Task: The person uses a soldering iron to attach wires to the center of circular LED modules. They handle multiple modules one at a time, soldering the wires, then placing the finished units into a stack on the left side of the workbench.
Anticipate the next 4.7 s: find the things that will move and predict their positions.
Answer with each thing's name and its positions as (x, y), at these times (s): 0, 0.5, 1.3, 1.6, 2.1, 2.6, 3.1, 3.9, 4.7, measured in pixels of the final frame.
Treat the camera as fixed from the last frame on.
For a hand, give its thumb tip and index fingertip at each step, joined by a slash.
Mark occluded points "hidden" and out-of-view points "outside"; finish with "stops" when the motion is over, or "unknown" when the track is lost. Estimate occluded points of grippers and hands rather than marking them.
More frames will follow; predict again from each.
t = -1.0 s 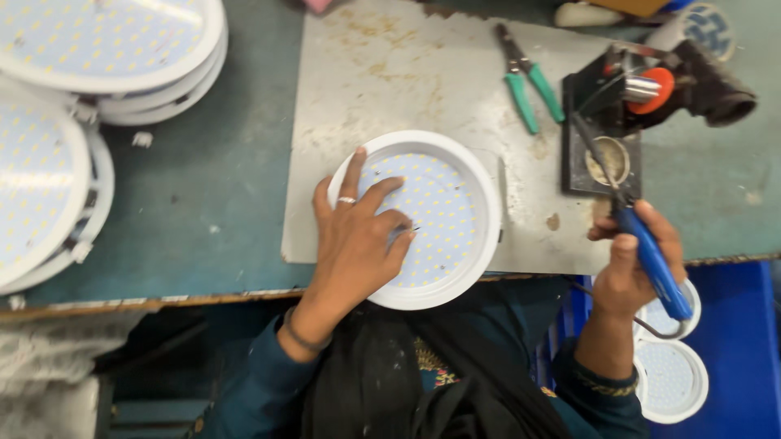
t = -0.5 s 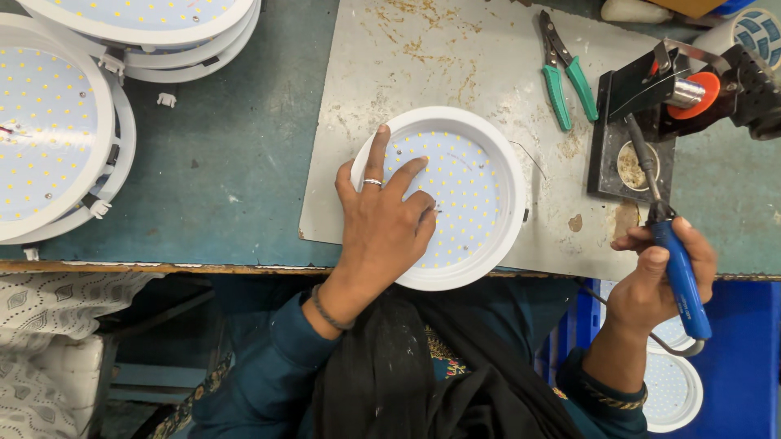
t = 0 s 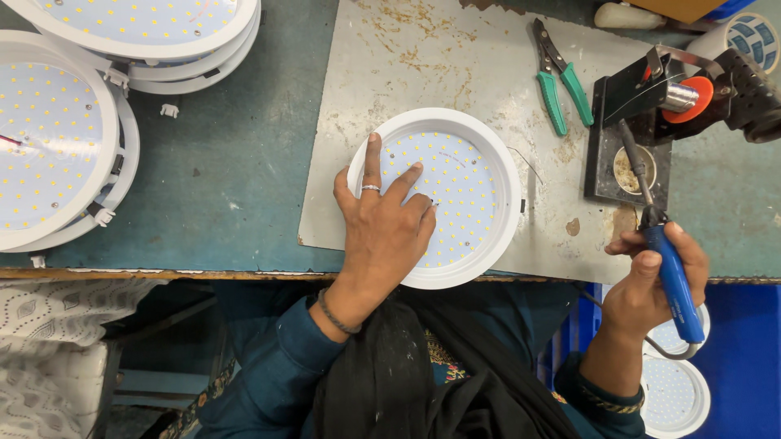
blue-handled soldering iron: (655, 234) (617, 254) (544, 252) (543, 255) (552, 248) (561, 248) (546, 246) (549, 254) (556, 258)
right hand: (652, 256)/(670, 232) (636, 273)/(632, 242) (557, 251)/(547, 235) (547, 252)/(540, 237) (568, 246)/(555, 234) (579, 248)/(567, 237) (560, 243)/(549, 231) (562, 251)/(551, 239) (563, 252)/(554, 237)

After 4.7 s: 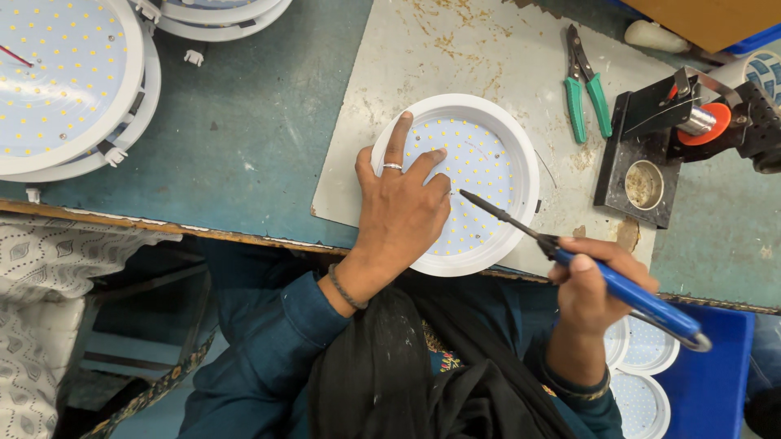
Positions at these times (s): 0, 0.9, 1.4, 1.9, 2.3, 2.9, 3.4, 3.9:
blue-handled soldering iron: (571, 259) (568, 252) (562, 250) (645, 271) outside (772, 227) stops
left hand: (444, 196)/(441, 190) (442, 196)/(438, 193) (442, 196)/(439, 193) (442, 195)/(438, 193) (458, 194)/(457, 189) (457, 204)/(457, 202) stops
right hand: (578, 253)/(568, 239) (581, 250)/(568, 236) (573, 246)/(563, 232) (684, 282)/(686, 269) outside (678, 227)/(685, 203) (658, 217)/(646, 197) (657, 216)/(646, 199)

